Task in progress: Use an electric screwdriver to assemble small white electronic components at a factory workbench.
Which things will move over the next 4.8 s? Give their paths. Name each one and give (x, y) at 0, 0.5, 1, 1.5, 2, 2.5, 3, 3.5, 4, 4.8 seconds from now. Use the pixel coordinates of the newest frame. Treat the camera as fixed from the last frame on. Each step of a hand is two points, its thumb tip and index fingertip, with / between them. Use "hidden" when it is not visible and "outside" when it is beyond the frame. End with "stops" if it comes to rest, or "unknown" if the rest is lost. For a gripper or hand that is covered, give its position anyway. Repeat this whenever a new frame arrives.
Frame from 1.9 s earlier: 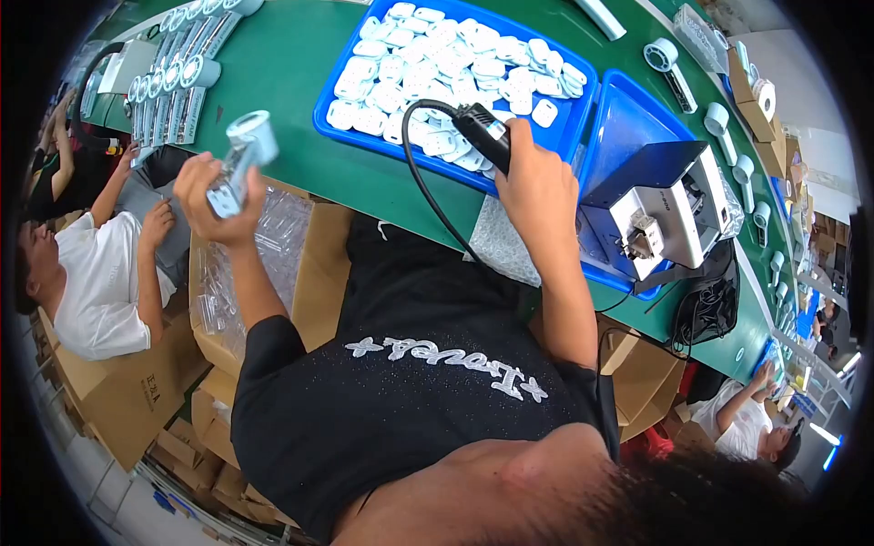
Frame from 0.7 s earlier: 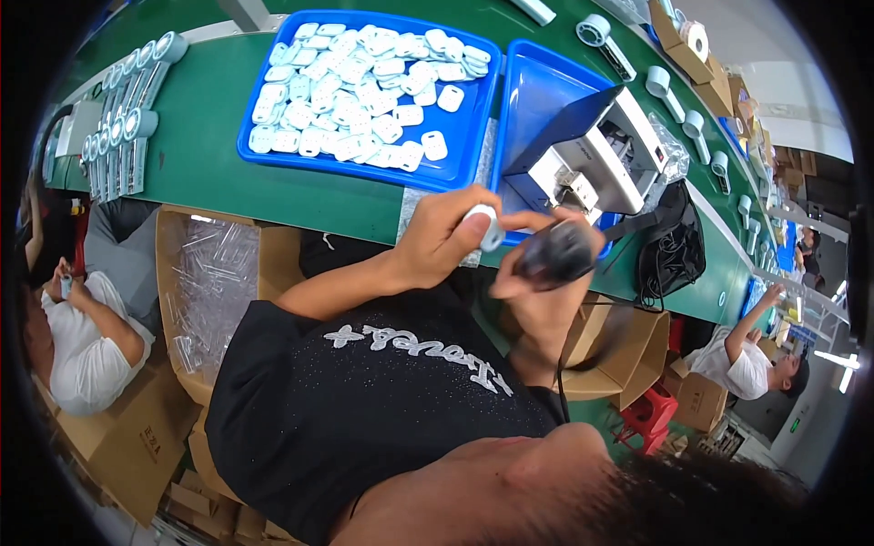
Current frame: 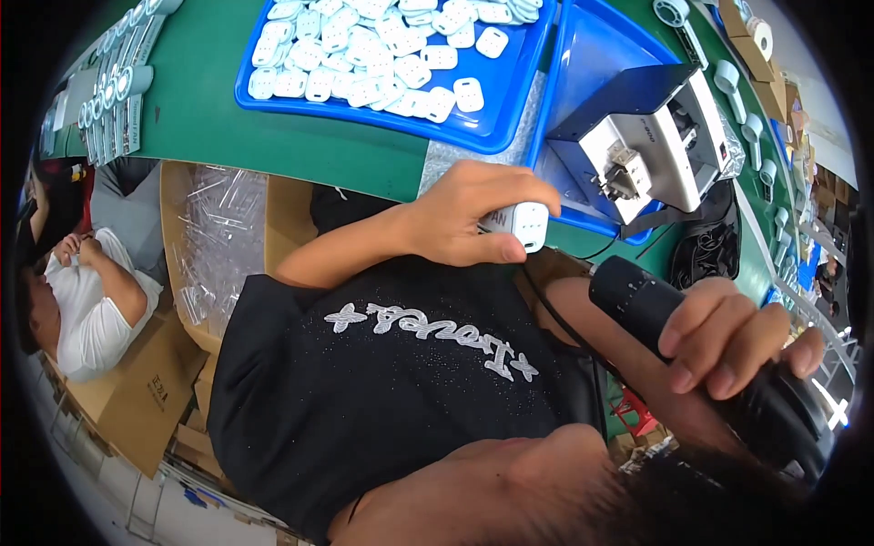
black electric screwdriver: (710, 352) (700, 323) (699, 313) (730, 230) (717, 322) (731, 281) (719, 331) (719, 311) (605, 62) outside
pale blue handheld fan body: (508, 218) (520, 231) (519, 236) (526, 237) (519, 229) (522, 226) (517, 227) (526, 230) outside (714, 64)
small white end cap: (530, 227) (542, 234) (539, 237) (552, 239) (545, 232) (548, 231) (543, 232) (548, 236) hidden hidden
left hand: (534, 257)/(549, 216) (539, 274)/(560, 220) (536, 275)/(556, 223) (545, 279)/(563, 221) (539, 274)/(554, 216) (540, 271)/(556, 218) (537, 274)/(554, 218) (537, 282)/(556, 225) outside (155, 133)/(130, 136)
right hand: (753, 487)/(819, 326) (725, 492)/(804, 300) (725, 485)/(793, 310) (785, 288)/(762, 193) (752, 473)/(816, 320) (761, 393)/(790, 264) (763, 458)/(806, 306) (757, 450)/(800, 303) (560, 72)/(628, 59) (498, 31)/(536, 8)

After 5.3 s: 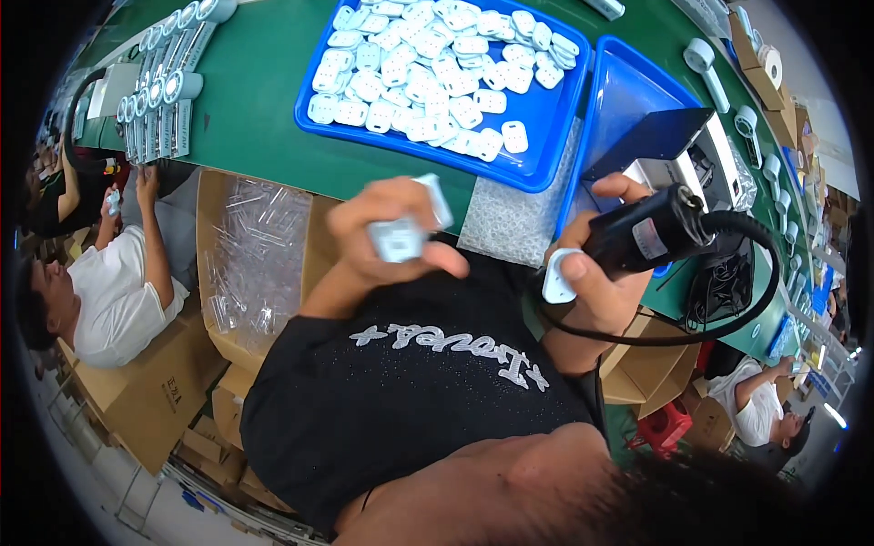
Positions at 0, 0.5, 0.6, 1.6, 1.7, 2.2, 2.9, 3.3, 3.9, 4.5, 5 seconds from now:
black electric screwdriver: (635, 236) (664, 271) (700, 309) (678, 343) (675, 350) (716, 337) (689, 370) (660, 300) (492, 39) (615, 133) (610, 252)
pale blue handheld fan body: (412, 221) (541, 258) (537, 260) (543, 259) (544, 256) (554, 259) (517, 228) (546, 122) outside stops
pale blue handheld fan body: hidden hidden hidden hidden hidden hidden (190, 119) (190, 119) (190, 119) (262, 180) (530, 237)
small white end cap: (560, 276) (558, 269) (554, 272) (575, 281) (577, 279) (589, 281) (578, 298) hidden hidden hidden hidden
small white end cap: hidden hidden hidden hidden hidden hidden hidden hidden hidden (531, 153) (542, 252)
left hand: (447, 284)/(393, 215) (558, 299)/(579, 245) (558, 296)/(579, 246) (581, 309)/(595, 265) (581, 309)/(597, 262) (574, 305)/(597, 255) (580, 296)/(605, 255) (607, 34)/(622, 12) (224, 62)/(189, 59) (292, 189)/(234, 206) (555, 275)/(560, 245)
right hand: (555, 259)/(585, 192) (643, 306)/(660, 227) (706, 368)/(722, 254) (688, 440)/(758, 385) (703, 453)/(763, 390) (752, 413)/(761, 309) (718, 453)/(745, 370) (651, 279)/(686, 272) (504, 83)/(527, 51) (540, 136)/(582, 98) (545, 253)/(593, 225)

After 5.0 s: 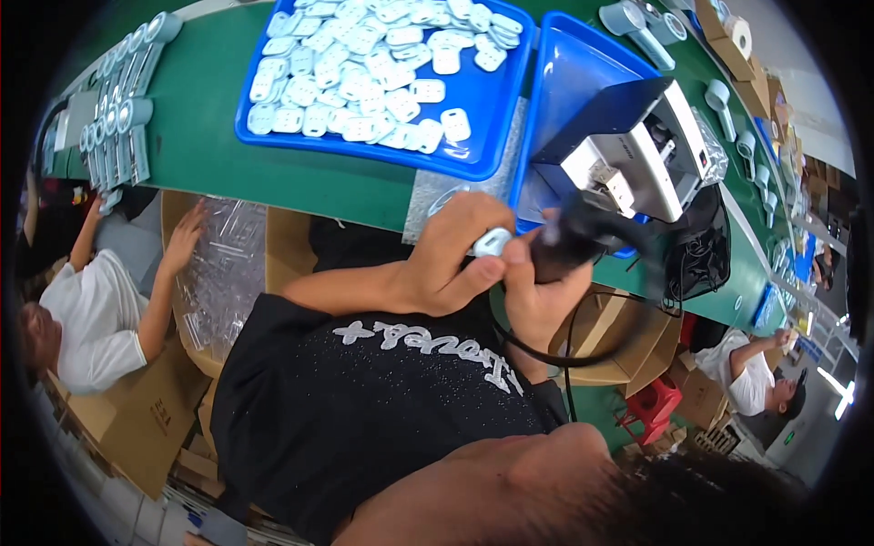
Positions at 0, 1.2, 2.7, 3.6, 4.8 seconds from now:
black electric screwdriver: (567, 239) (647, 330) (613, 332) (609, 352) (594, 276)
small white end cap: (492, 243) (522, 270) (525, 274) (528, 276) hidden
left hand: (505, 268)/(511, 234) (525, 248)/(529, 252) (525, 249)/(526, 254) (523, 250)/(525, 253) outside
right hand: (494, 244)/(547, 211) (683, 433)/(753, 356) (627, 402)/(717, 374) (627, 438)/(716, 403) (609, 335)/(625, 240)

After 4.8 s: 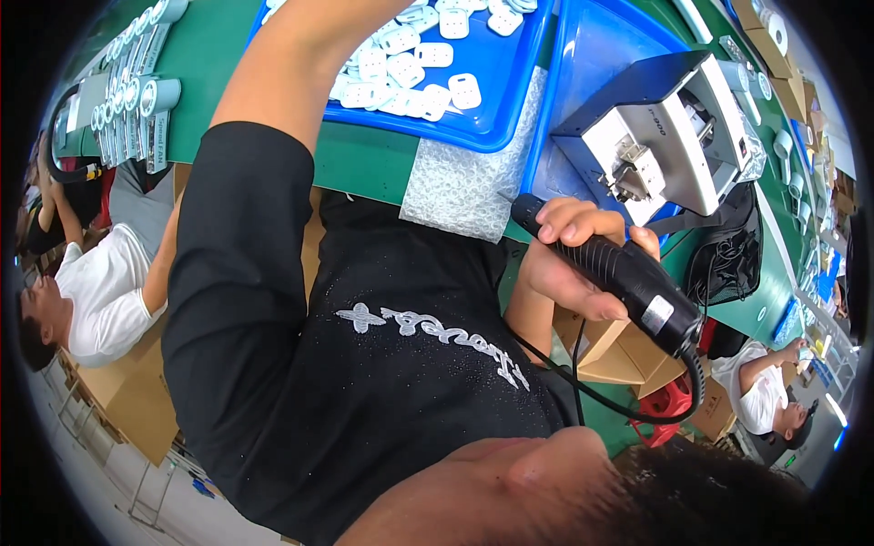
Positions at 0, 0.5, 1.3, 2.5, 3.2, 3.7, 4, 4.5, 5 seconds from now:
black electric screwdriver: (610, 270) (573, 302) (594, 369) (767, 297) (564, 278) (767, 312) (598, 114) (451, 69) (466, 56)
pale blue handheld fan body: (154, 119) (154, 119) (154, 119) (160, 117) (158, 121) (166, 133) (197, 161) (279, 200) (309, 215)
left hand: outside (457, 43)/(463, 5) (189, 157)/(177, 147) (174, 140)/(153, 139) (169, 143)/(149, 143) (179, 156)/(152, 169) (237, 177)/(181, 186) (359, 209)/(292, 164) (380, 203)/(333, 177)
right hand: (621, 341)/(650, 230) (553, 370)/(620, 268) (570, 440)/(658, 376) (760, 408)/(810, 317) (543, 356)/(619, 248) (748, 391)/(803, 308) (558, 156)/(631, 92) (466, 106)/(482, 61) (491, 101)/(505, 59)

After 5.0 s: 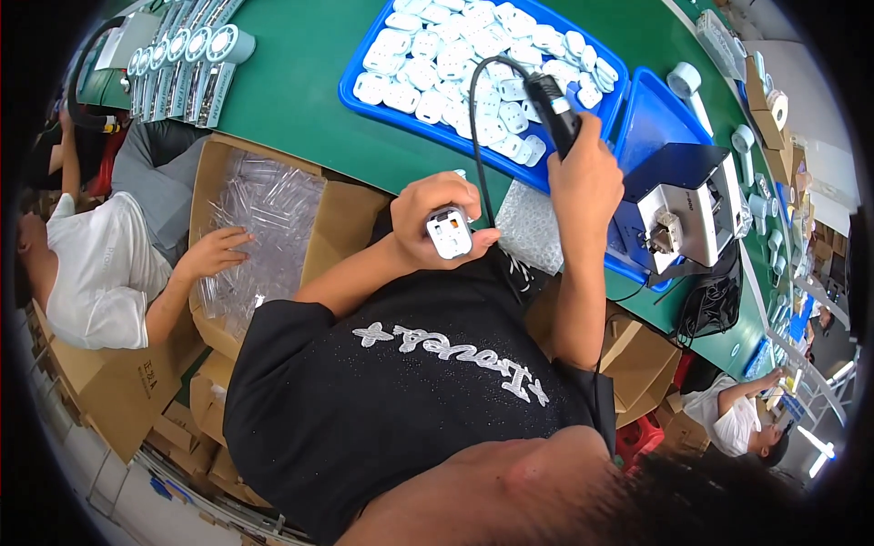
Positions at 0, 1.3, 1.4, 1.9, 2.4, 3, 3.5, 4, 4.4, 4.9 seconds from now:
black electric screwdriver: (557, 116) (692, 348) (703, 332) (687, 325) (715, 326) (689, 373) (685, 340) (578, 44) (543, 54) (600, 162)
pale blue handheld fan body: (449, 225) (579, 245) (575, 244) (572, 251) (573, 249) (568, 253) (572, 257) (626, 126) outside outside
pale blue handheld fan body: (223, 72) (223, 72) (223, 72) (223, 72) (223, 72) (223, 72) (223, 72) (223, 72) (223, 72) (238, 94)
left hand: (491, 227)/(470, 197) (599, 310)/(614, 252) (605, 313)/(618, 253) (604, 319)/(616, 256) (601, 312)/(615, 248) (599, 320)/(617, 253) (612, 320)/(621, 254) (598, 13)/outside outside (251, 123)/(221, 109)
right hand: (569, 158)/(588, 128) (733, 413)/(768, 322) (730, 394)/(773, 335) (733, 389)/(765, 349) (745, 388)/(762, 287) (728, 443)/(764, 371) (739, 380)/(750, 362) (579, 108)/(625, 89) (544, 93)/(572, 70) (551, 171)/(586, 125)

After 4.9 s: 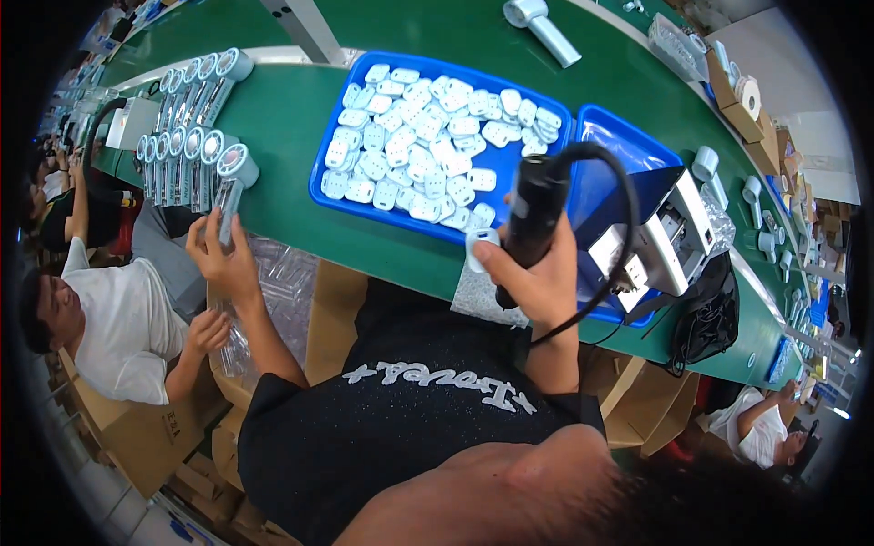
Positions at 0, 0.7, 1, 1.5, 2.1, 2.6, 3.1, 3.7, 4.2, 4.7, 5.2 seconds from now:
black electric screwdriver: (530, 225) (602, 319) (581, 313) (591, 311) (643, 385) (625, 385) (673, 361) (623, 403) (559, 174) (457, 159) (549, 235)
pale blue handheld fan body: (231, 191) (534, 317) (515, 327) (516, 318) (522, 315) (531, 319) (529, 317) (532, 318) (554, 61) (486, 29) (486, 29)
pale blue handheld fan body: hidden hidden hidden hidden hidden hidden hidden hidden (234, 180) (234, 180) (301, 276)
small white end cap: (482, 250) (545, 345) (535, 337) (533, 332) (551, 336) (561, 341) (559, 338) (564, 338) hidden hidden hidden
left hand: (245, 216)/(218, 206) (537, 367)/(562, 301) (538, 378)/(542, 316) (539, 366)/(542, 317) (557, 369)/(567, 314) (562, 372)/(572, 317) (558, 376)/(570, 318) (563, 374)/(572, 319) (573, 107)/(585, 78) (357, 67)/(325, 41) (333, 256)/(302, 251)
right hand: (481, 244)/(514, 190) (548, 341)/(573, 295) (541, 327)/(569, 295) (560, 328)/(594, 286) (702, 445)/(716, 348) (647, 448)/(661, 437) (712, 433)/(724, 331) (650, 457)/(644, 455) (533, 212)/(572, 169) (492, 187)/(487, 150) (502, 252)/(529, 188)

